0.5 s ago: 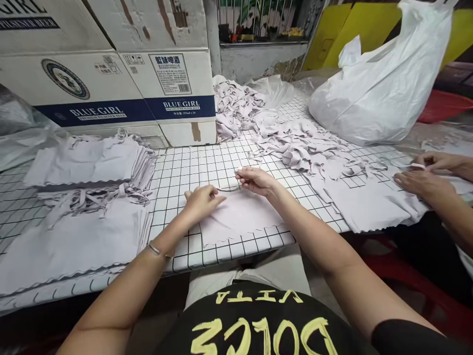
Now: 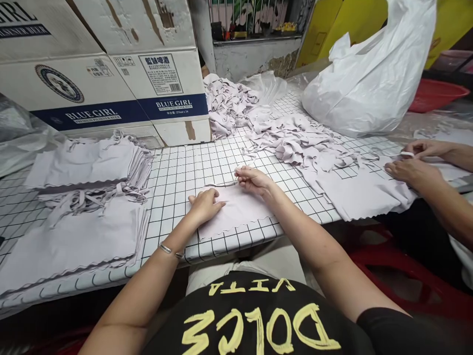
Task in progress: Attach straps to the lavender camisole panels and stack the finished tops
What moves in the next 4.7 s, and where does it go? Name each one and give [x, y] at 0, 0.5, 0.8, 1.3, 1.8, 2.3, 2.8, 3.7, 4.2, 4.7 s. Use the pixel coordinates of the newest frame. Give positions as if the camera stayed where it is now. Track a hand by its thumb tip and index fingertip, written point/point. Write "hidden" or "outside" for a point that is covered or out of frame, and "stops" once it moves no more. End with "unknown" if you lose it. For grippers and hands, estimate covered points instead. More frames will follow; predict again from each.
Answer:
lavender camisole panel with straps: [233, 210] [235, 211] [240, 208] [243, 208] [243, 208] [243, 208] [241, 204] [242, 206] [235, 202] [237, 203]
left hand: [224, 202]/[219, 200] [227, 199]/[221, 197] [227, 194]/[226, 195] [227, 193]/[226, 195] [226, 194]/[225, 196] [226, 195]/[226, 196] [229, 195]/[225, 198] [219, 200]/[221, 201] [279, 230]/[284, 211] [267, 174]/[277, 182]
right hand: [235, 173]/[239, 174] [237, 180]/[239, 180] [230, 188]/[233, 189] [230, 190]/[234, 191] [230, 192]/[232, 192] [229, 192]/[232, 193] [262, 156]/[262, 157] [266, 181]/[271, 184] [257, 164]/[257, 160] [281, 196]/[293, 195]

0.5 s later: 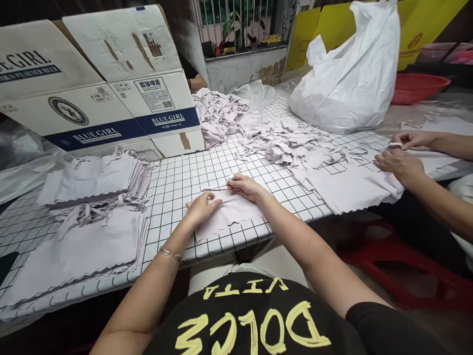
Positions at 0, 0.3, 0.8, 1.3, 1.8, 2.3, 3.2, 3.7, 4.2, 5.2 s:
lavender camisole panel with straps: [229, 212] [233, 208] [236, 208] [237, 208] [236, 208] [235, 205] [234, 206] [229, 203] [228, 203] [240, 207]
left hand: [220, 201]/[215, 199] [220, 197]/[220, 197] [220, 195]/[220, 197] [219, 196]/[219, 198] [220, 197]/[220, 199] [222, 197]/[220, 200] [211, 201]/[214, 202] [269, 225]/[275, 208] [255, 174]/[264, 180] [245, 167]/[251, 167]
right hand: [228, 182]/[231, 182] [222, 190]/[225, 191] [222, 192]/[226, 192] [222, 193]/[225, 194] [222, 194]/[225, 194] [251, 158]/[252, 159] [256, 181]/[262, 184] [248, 166]/[248, 162] [266, 193]/[276, 190] [266, 205]/[265, 205]

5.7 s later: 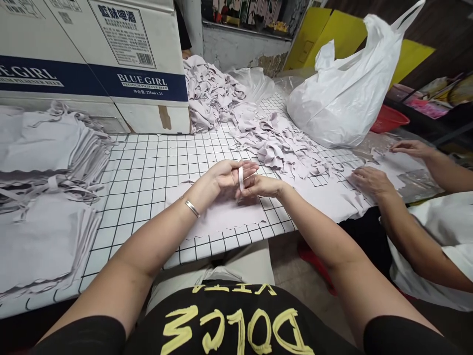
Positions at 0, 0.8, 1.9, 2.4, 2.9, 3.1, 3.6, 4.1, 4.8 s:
lavender camisole panel with straps: [218, 210] [215, 205] [214, 205] [214, 206] [215, 206] [215, 207] [191, 210] outside outside
left hand: [244, 166]/[252, 162] [235, 196]/[233, 193] [240, 193]/[239, 199] [241, 195]/[240, 201] [184, 214]/[170, 218] [181, 219]/[168, 221] [71, 221]/[82, 205] outside unknown
right hand: [243, 196]/[237, 198] [251, 175]/[251, 171] [249, 191]/[245, 192] [246, 192]/[241, 193] [257, 201]/[267, 203] [256, 203]/[264, 202] [252, 160]/[257, 152] outside [93, 244]/[98, 227]

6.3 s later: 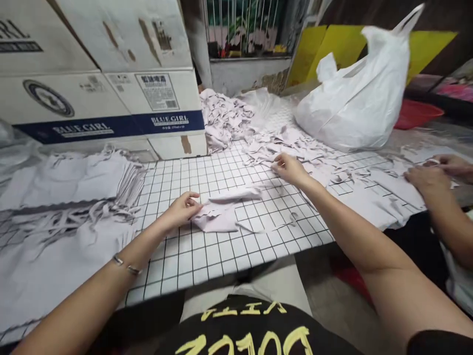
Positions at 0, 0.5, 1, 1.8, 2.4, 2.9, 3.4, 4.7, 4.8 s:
lavender camisole panel with straps: [225, 209] [225, 204] [221, 216] [214, 155] [181, 153] [214, 215] [227, 218] [217, 221] [215, 221]
left hand: [206, 208]/[201, 201] [187, 215]/[186, 215] [190, 226]/[194, 227] [165, 131]/[164, 132] [157, 85]/[162, 97] [253, 243]/[265, 252] [195, 264]/[195, 248] [193, 177]/[202, 173] [195, 182]/[205, 176]
right hand: [270, 168]/[274, 167] [253, 174]/[257, 177] [254, 183]/[259, 181] [256, 132]/[261, 125] [215, 184]/[219, 186] [225, 295]/[225, 296] [273, 221]/[277, 225] [208, 195]/[202, 196] [206, 191]/[200, 190]

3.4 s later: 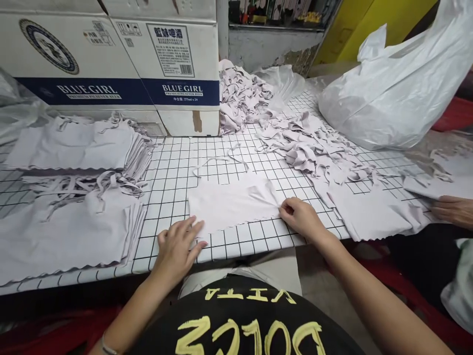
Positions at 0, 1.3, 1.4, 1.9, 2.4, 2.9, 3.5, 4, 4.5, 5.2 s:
lavender camisole panel with straps: [235, 202] [227, 203] [226, 203] [228, 203] [230, 207] [230, 209] [231, 208] [232, 205] [226, 211] [225, 207]
left hand: [201, 242]/[201, 227] [206, 154]/[216, 151] [207, 160]/[219, 155] [206, 174]/[208, 176] [220, 199]/[218, 200] [220, 197]/[218, 203] [219, 197]/[217, 204] [196, 213]/[184, 208] [199, 201]/[189, 202] [237, 135]/[240, 130]
right hand: [282, 211]/[286, 215] [219, 176]/[212, 176] [218, 171]/[211, 169] [217, 172]/[219, 173] [221, 182]/[225, 182] [221, 193]/[223, 195] [222, 194]/[225, 196] [257, 180]/[267, 176] [266, 212]/[264, 202] [249, 238]/[239, 212]

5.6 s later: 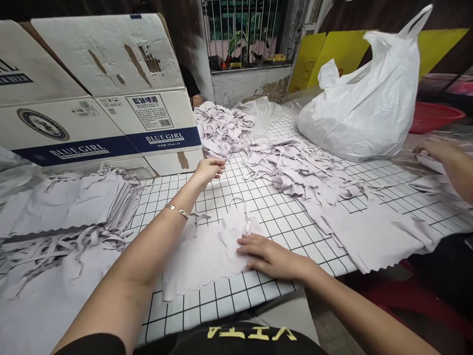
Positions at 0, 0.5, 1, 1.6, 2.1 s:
lavender camisole panel with straps: [211, 251] [225, 248] [226, 247] [222, 250] [219, 247]
left hand: [223, 171]/[227, 166] [241, 199]/[237, 198] [234, 200]/[235, 199] [237, 206]/[238, 206] [234, 204]/[236, 201]
right hand: [248, 269]/[236, 255] [243, 199]/[247, 192] [262, 224]/[259, 229] [278, 230]/[281, 236] [281, 249]/[282, 241]

